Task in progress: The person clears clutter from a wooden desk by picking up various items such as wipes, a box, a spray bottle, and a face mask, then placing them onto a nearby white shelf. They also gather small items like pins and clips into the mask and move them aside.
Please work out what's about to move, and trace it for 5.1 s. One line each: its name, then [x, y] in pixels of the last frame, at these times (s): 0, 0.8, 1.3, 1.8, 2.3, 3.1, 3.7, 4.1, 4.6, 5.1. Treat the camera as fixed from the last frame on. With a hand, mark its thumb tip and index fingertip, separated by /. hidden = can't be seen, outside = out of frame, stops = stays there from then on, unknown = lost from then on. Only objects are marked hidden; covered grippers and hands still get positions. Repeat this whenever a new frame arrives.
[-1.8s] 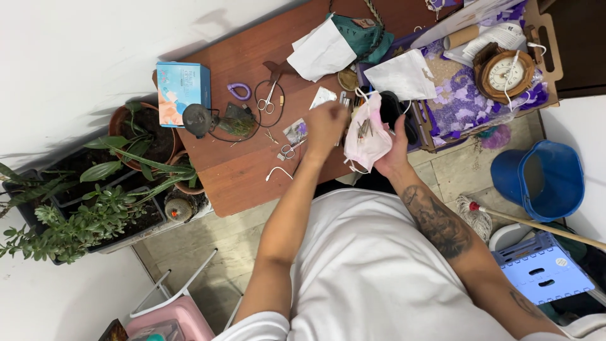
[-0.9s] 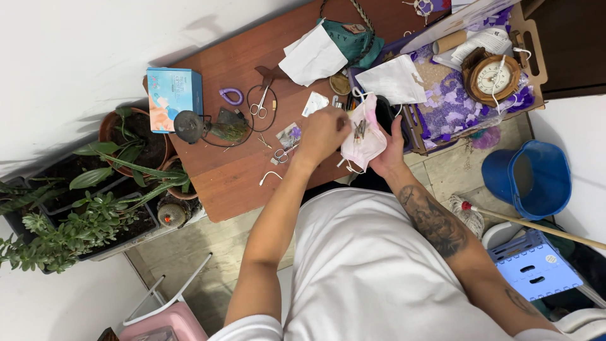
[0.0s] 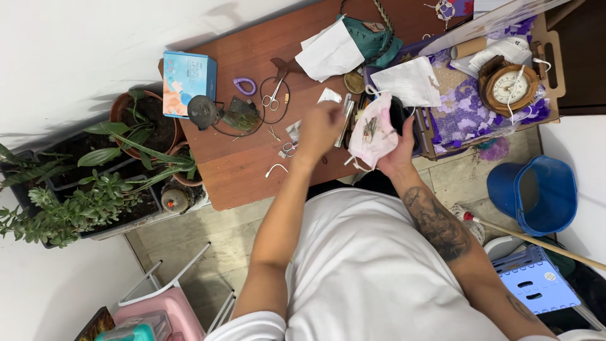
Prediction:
pink face mask holding pins: [373, 133] [439, 128] [469, 154] [471, 150] [431, 146] [390, 158] [372, 150] [365, 147] [385, 154] [388, 156]
pink plastic cross-shaped piece: hidden [373, 135] [374, 131] [360, 108] [353, 109] stops
left hand: [342, 115]/[341, 110] [352, 133]/[346, 131] [373, 137]/[368, 132] [347, 104]/[345, 96] [295, 141]/[292, 140] [298, 129]/[296, 126] [302, 127]/[303, 118] [296, 119]/[293, 115] [297, 124]/[296, 118] [293, 117]/[289, 114]
right hand: [414, 117]/[375, 109] [490, 127]/[443, 102] [518, 162]/[474, 132] [520, 151]/[472, 126] [479, 135]/[424, 125] [430, 155]/[389, 134] [413, 142]/[371, 127] [401, 132]/[362, 125] [427, 145]/[384, 131] [431, 145]/[383, 134]

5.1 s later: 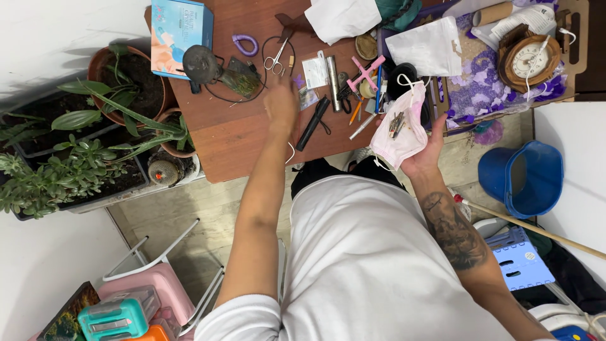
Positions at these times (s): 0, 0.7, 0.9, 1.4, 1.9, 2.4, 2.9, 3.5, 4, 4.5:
pink face mask holding pins: [400, 129] [396, 126] [396, 127] [397, 129] [409, 135] [421, 142] [419, 144] [417, 137] [404, 142] [400, 152]
short thick metal pin: hidden hidden hidden hidden [313, 106] [364, 170] [369, 173] hidden hidden hidden
left hand: [295, 85]/[291, 82] [295, 87]/[297, 91] [296, 95]/[296, 94] [296, 94]/[295, 93] [325, 121]/[322, 100] [339, 156]/[380, 146] [330, 154]/[386, 147] [400, 151]/[403, 154] [389, 160]/[384, 165] [319, 184]/[325, 176]
right hand: [448, 118]/[395, 105] [440, 116]/[394, 103] [441, 117]/[395, 103] [443, 120]/[396, 106] [473, 129]/[400, 109] [487, 138]/[390, 115] [487, 139]/[388, 118] [486, 141]/[399, 109] [472, 148]/[387, 117] [479, 147]/[390, 114]

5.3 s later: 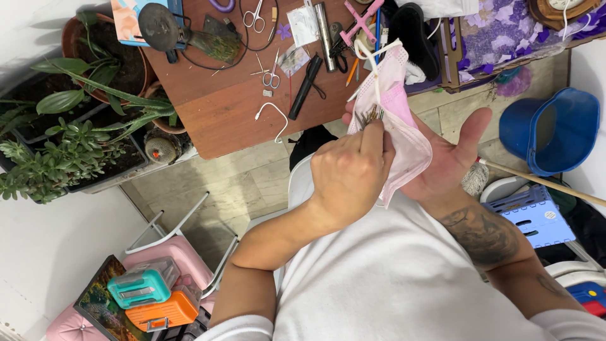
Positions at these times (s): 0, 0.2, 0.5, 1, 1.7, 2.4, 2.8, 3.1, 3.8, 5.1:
pink face mask holding pins: [393, 125] [397, 126] [382, 132] [389, 129] [397, 128] [403, 133] stops
left hand: [373, 135]/[372, 149] [374, 139]/[371, 141] [363, 162]/[364, 165] [390, 158]/[386, 152] [383, 154]/[387, 132] [355, 134]/[379, 126] [359, 153]/[354, 137] [349, 157]/[340, 170] [386, 166]/[358, 163] [351, 163]/[348, 169]
right hand: [490, 115]/[374, 90] [482, 128]/[391, 107] [490, 113]/[381, 91] [482, 111]/[369, 83] [496, 111]/[366, 87] [507, 114]/[381, 68] [510, 117]/[383, 85] [507, 117]/[396, 69] [504, 114]/[379, 88] [496, 113]/[381, 88]

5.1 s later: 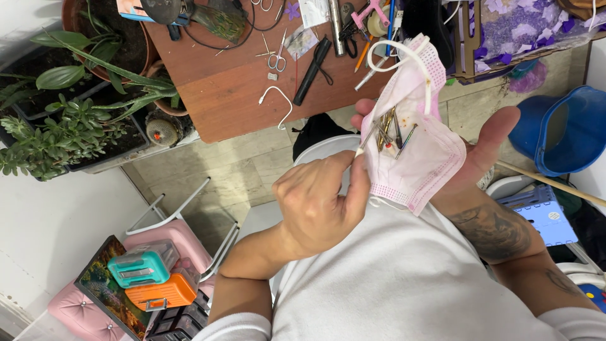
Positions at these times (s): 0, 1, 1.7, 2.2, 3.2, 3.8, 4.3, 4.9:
pink face mask holding pins: [409, 131] [392, 138] [392, 145] [409, 125] [417, 103] [414, 103] [412, 100] [406, 105]
thin metal needle: hidden hidden [346, 165] [297, 159] hidden hidden hidden hidden
left hand: [356, 158]/[352, 164] [377, 141]/[366, 146] [342, 154]/[345, 169] [294, 160]/[299, 171] [262, 63]/[267, 62] [264, 43]/[261, 49] [272, 54]/[266, 58] [225, 63]/[224, 62]
right hand: [513, 111]/[391, 80] [485, 120]/[368, 144] [490, 129]/[377, 141] [490, 113]/[381, 93] [466, 86]/[401, 87] [464, 90]/[398, 89] [461, 86]/[395, 88] [455, 90]/[391, 93]

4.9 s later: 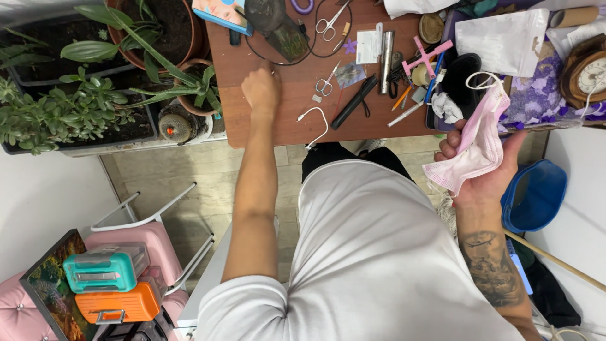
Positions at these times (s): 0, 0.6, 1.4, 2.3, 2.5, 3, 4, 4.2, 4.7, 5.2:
pink face mask holding pins: [473, 140] [486, 150] [487, 149] [505, 154] [503, 153] [502, 148] [517, 152] [526, 152] [511, 148] [530, 158]
black flashlight with strap: [354, 102] [354, 102] [354, 102] [354, 102] [355, 94] [269, 89] [272, 84] stops
left hand: [274, 72]/[271, 71] [267, 71]/[260, 73] [266, 78]/[270, 73] [362, 80]/[345, 93] [361, 104]/[343, 102] [276, 87]/[263, 95] [361, 68]/[357, 71] [370, 70]/[362, 73] [364, 87]/[356, 86] [355, 78]/[359, 81]
right hand: [525, 135]/[459, 128] [533, 144]/[467, 132] [533, 145]/[465, 131] [543, 151]/[476, 136] [541, 149]/[474, 136] [538, 143]/[473, 131] [552, 157]/[485, 135] [558, 158]/[491, 134] [548, 149]/[480, 130] [561, 161]/[495, 139]

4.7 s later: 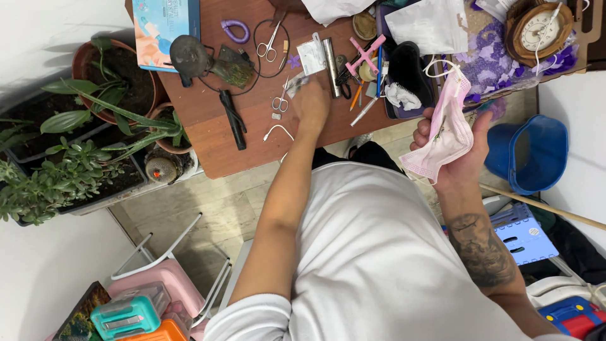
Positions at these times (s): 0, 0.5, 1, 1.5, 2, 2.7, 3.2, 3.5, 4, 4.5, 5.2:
pink face mask holding pins: [443, 130] [461, 136] [468, 134] [442, 125] [352, 111] [308, 100] [269, 110] stops
pink plastic cross-shaped piece: [365, 56] [365, 56] [365, 56] [333, 54] [305, 54] [272, 71] [260, 73] [278, 87] [325, 113] [322, 127] [301, 143]
black keychain with keys: [343, 75] [343, 75] [344, 67] [310, 71] [281, 79] [256, 92] [257, 94] [259, 100] [227, 86] [263, 83] [263, 88]
left hand: [324, 91]/[317, 91] [305, 88]/[310, 90] [344, 80]/[340, 73] [315, 79]/[311, 64] [289, 85]/[280, 68] [264, 97]/[254, 82] [264, 98]/[256, 84] [269, 104]/[264, 90] [240, 90]/[238, 79] [266, 80]/[256, 82] [292, 101]/[317, 116]
right hand: [494, 118]/[426, 113] [510, 127]/[444, 118] [517, 127]/[447, 116] [489, 112]/[426, 107] [373, 89]/[353, 96] [309, 95]/[318, 94] [282, 98]/[287, 85] [283, 105]/[296, 116] [334, 92]/[320, 81] [329, 109]/[325, 95] [304, 121]/[309, 104]

